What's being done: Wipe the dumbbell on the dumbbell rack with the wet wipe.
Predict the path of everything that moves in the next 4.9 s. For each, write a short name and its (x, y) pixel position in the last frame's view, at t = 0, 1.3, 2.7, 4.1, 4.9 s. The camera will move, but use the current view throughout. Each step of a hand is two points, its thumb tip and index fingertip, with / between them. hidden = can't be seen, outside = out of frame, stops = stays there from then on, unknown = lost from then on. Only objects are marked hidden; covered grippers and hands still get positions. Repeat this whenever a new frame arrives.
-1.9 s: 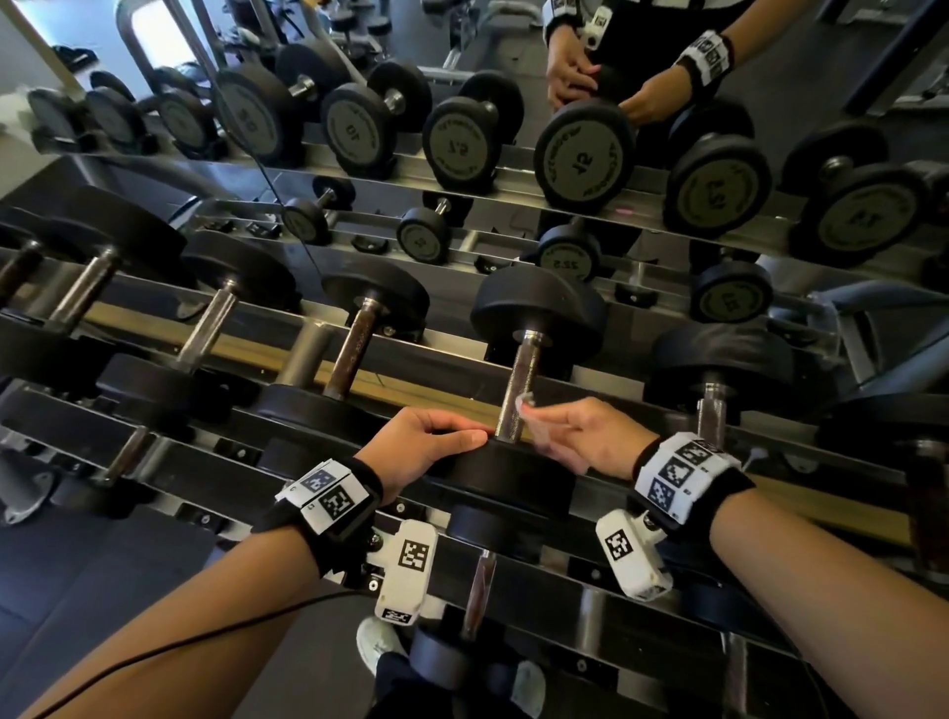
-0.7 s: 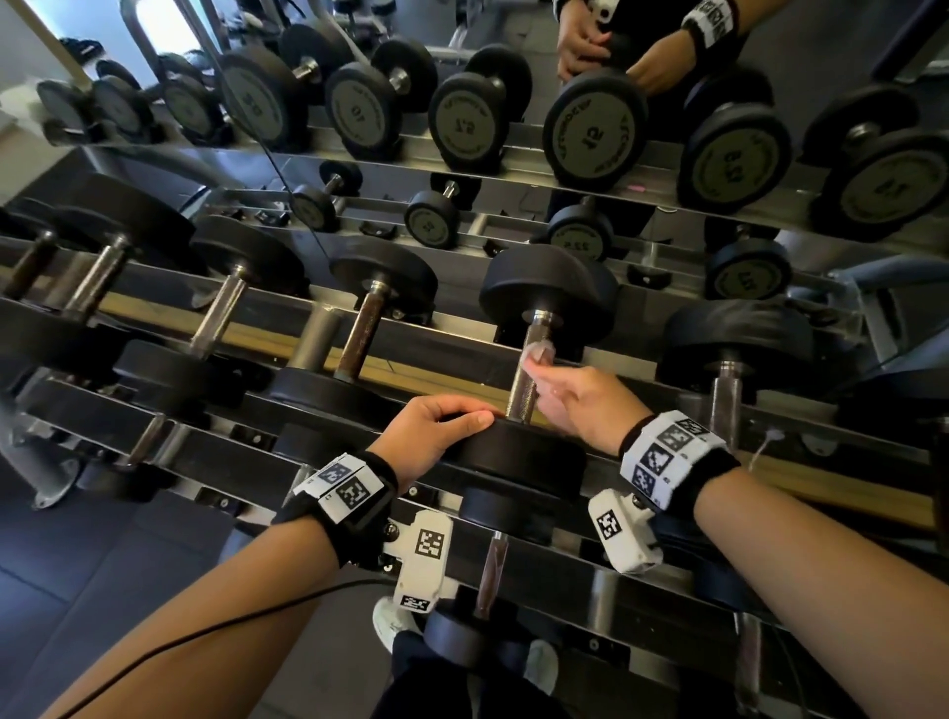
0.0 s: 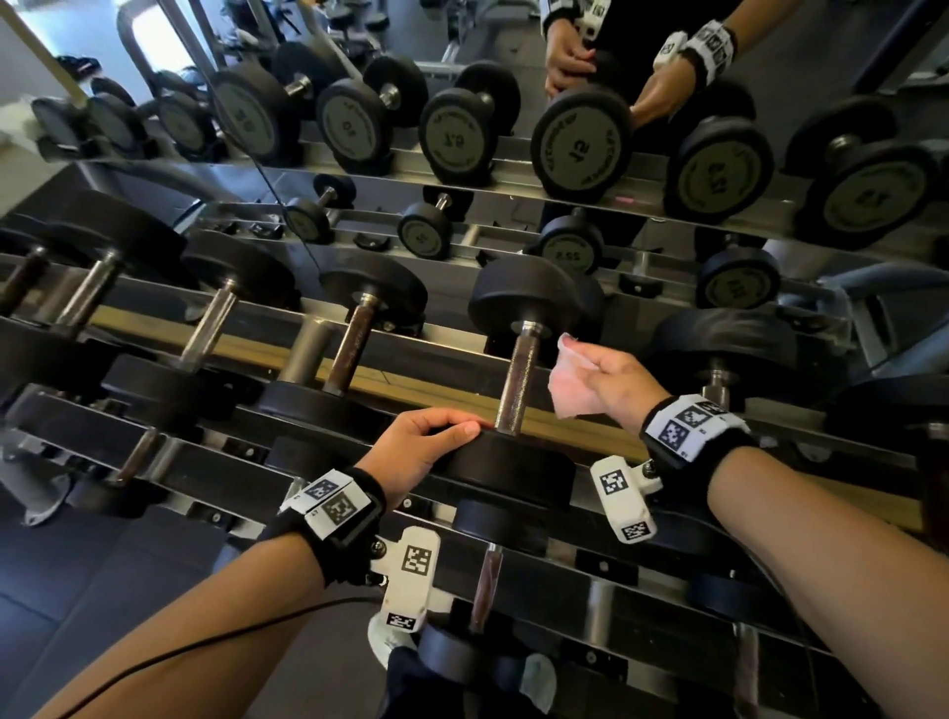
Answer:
pinkish-white wet wipe: (572, 383) (557, 419) (551, 408) (537, 435) (493, 653)
left hand: (472, 428)/(488, 426) (472, 424)/(488, 428) (472, 425)/(488, 427) (472, 428)/(476, 403) (379, 633)/(389, 612)
right hand: (573, 370)/(557, 343) (568, 431)/(534, 400) (557, 415)/(531, 374) (538, 443)/(528, 419) (505, 650)/(480, 617)

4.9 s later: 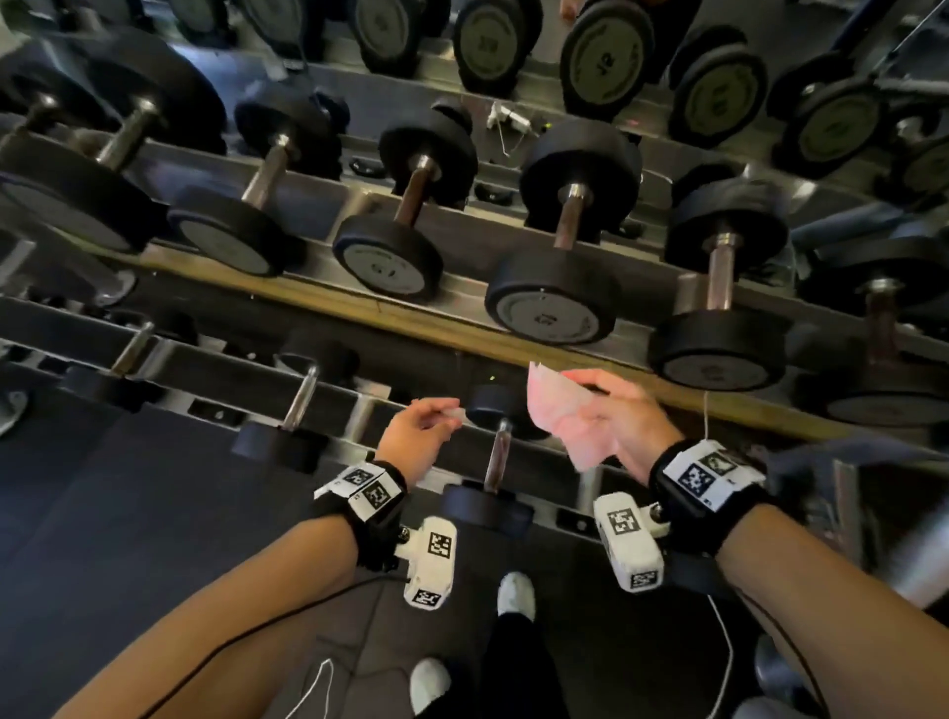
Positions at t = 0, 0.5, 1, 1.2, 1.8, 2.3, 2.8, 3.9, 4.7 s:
pinkish-white wet wipe: (566, 412) (533, 486) (517, 456) (505, 444) (520, 456) (531, 497) (506, 460) (502, 453) (492, 464)
left hand: (451, 429)/(461, 411) (469, 486)/(468, 469) (493, 506)/(491, 480) (494, 509)/(494, 493) (493, 508)/(494, 495) (497, 498)/(496, 496) (502, 501)/(494, 498) (501, 503)/(493, 495) (497, 496)/(475, 476)
right hand: (575, 411)/(558, 385) (534, 484)/(522, 470) (511, 446)/(503, 444) (515, 456)/(499, 445) (524, 448)/(508, 443) (512, 484)/(507, 482) (499, 481)/(495, 475) (527, 467)/(497, 459) (532, 473)/(486, 472)

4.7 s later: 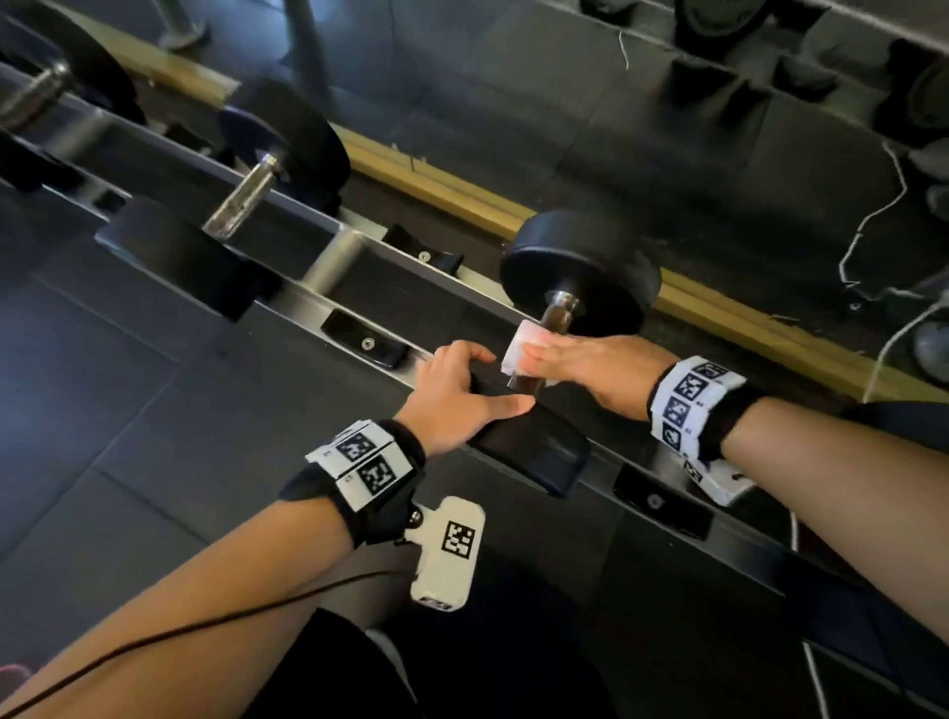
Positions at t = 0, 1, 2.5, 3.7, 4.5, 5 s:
pinkish-white wet wipe: (529, 351) (507, 362) (514, 358) (504, 336) (589, 364) (549, 385)
left hand: (528, 399)/(493, 360) (520, 402)/(434, 352) (519, 403)/(448, 339) (518, 406)/(447, 341) (519, 406)/(452, 342) (516, 407)/(454, 344)
right hand: (599, 382)/(515, 360) (545, 397)/(505, 375) (562, 357)/(502, 349) (535, 343)/(501, 347) (606, 341)/(596, 332) (543, 393)/(528, 392)

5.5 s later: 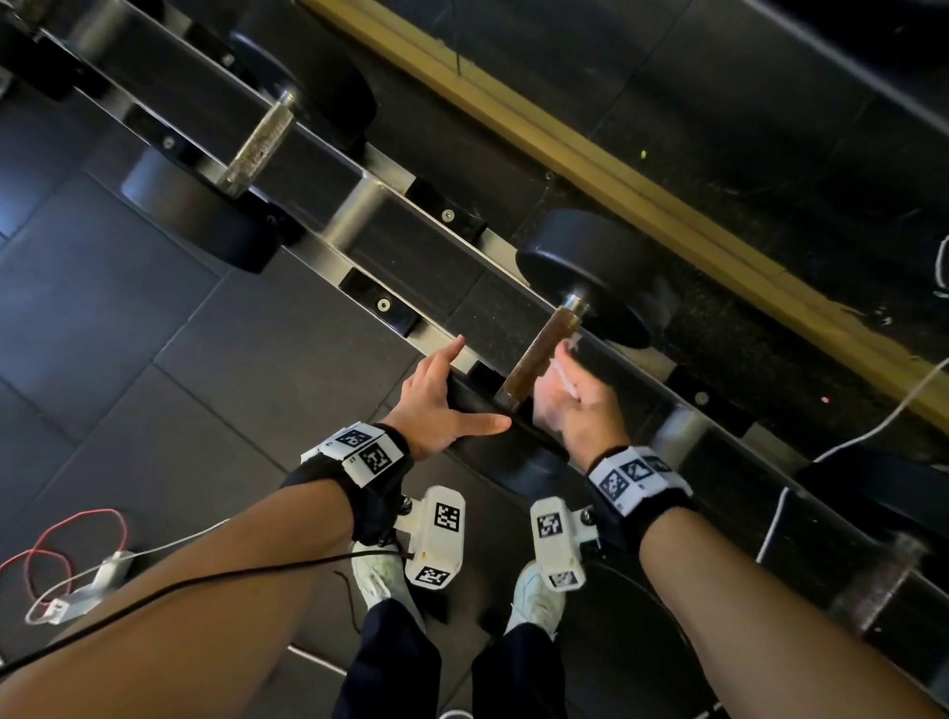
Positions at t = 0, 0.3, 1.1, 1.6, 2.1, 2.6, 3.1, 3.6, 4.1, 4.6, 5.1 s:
pinkish-white wet wipe: (558, 385) (573, 392) (555, 385) (576, 383) (567, 396) (549, 390) (570, 365) (533, 399) (576, 370) hidden hidden
left hand: (501, 421)/(459, 339) (501, 421)/(457, 339) (502, 420)/(458, 338) (503, 421)/(456, 338) (503, 420)/(457, 338) (503, 420)/(457, 339) (502, 420)/(458, 339) (504, 421)/(454, 339) (463, 345)/(499, 376) unknown
right hand: (548, 383)/(551, 349) (562, 398)/(556, 364) (549, 385)/(555, 342) (563, 391)/(565, 355) (558, 403)/(559, 366) (544, 389)/(532, 391) (568, 360)/(570, 330) (526, 412)/(513, 400) (584, 366)/(575, 312) unknown

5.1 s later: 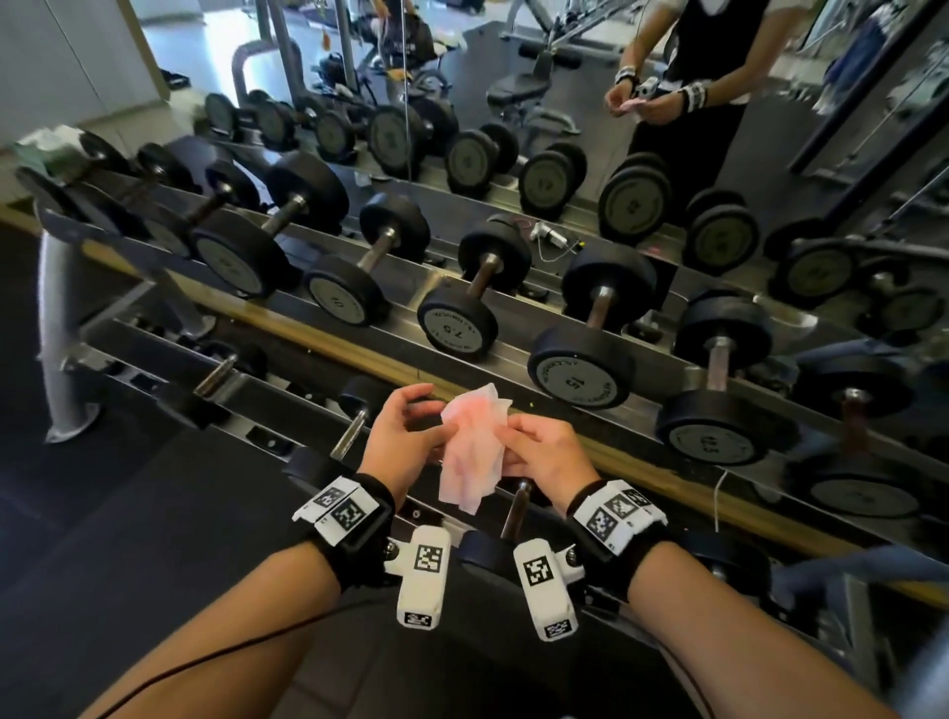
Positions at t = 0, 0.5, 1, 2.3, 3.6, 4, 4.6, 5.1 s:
pinkish-white wet wipe: (473, 445) (484, 439) (485, 417) (486, 433) (554, 434) (550, 426) (501, 447) (476, 509)
left hand: (454, 427)/(436, 391) (487, 422)/(479, 419) (441, 397)/(442, 383) (463, 423)/(472, 382) (545, 429)/(544, 411) (536, 424)/(523, 428) (499, 441)/(505, 436) (470, 497)/(477, 499)
right hand: (495, 431)/(487, 431) (489, 415)/(487, 419) (535, 386)/(530, 385) (483, 436)/(492, 430) (573, 422)/(562, 407) (564, 428)/(568, 409) (521, 470)/(502, 442) (513, 536)/(520, 520)

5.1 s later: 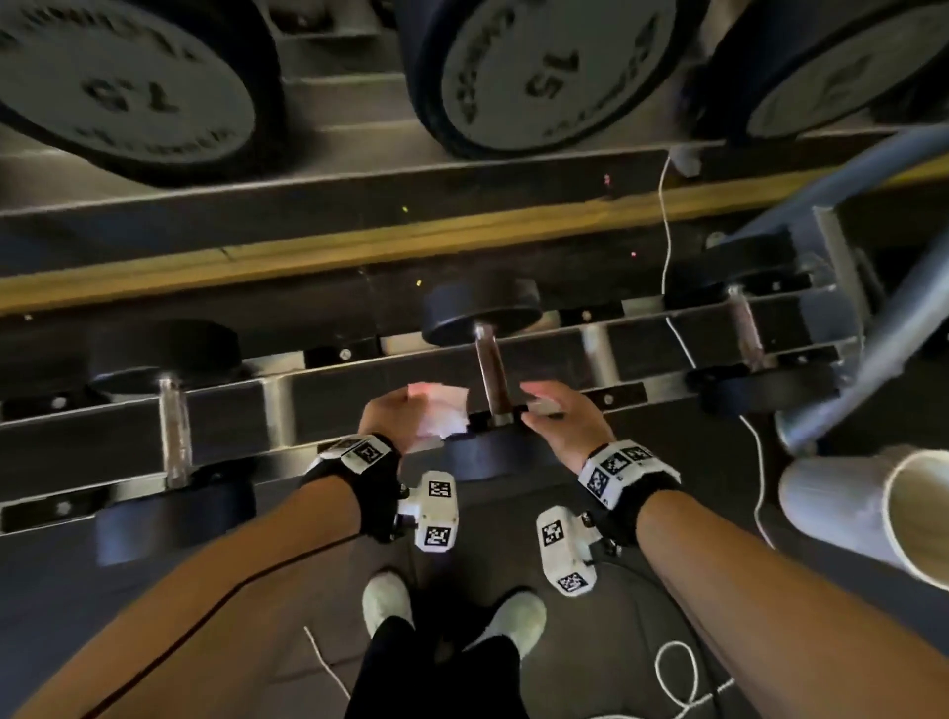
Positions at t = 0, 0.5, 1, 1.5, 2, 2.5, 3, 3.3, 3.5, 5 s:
pinkish-white wet wipe: (440, 409) (465, 366) (470, 384) (478, 398) (481, 402) (468, 362) (469, 377) (479, 364) (487, 393) outside
left hand: (424, 400)/(432, 393) (463, 369)/(460, 354) (461, 384)/(474, 374) (480, 393)/(491, 390) (484, 398)/(493, 403) (464, 362)/(472, 346) (465, 377)/(478, 365) (486, 369)/(492, 361) (490, 398)/(501, 393) outside
right hand: (522, 419)/(517, 390) (521, 438)/(538, 393) (522, 437)/(541, 393) (523, 438)/(538, 400) (520, 435)/(570, 400) (524, 436)/(569, 399) (525, 435)/(569, 399) (527, 434)/(566, 399) (525, 433)/(567, 399) outside

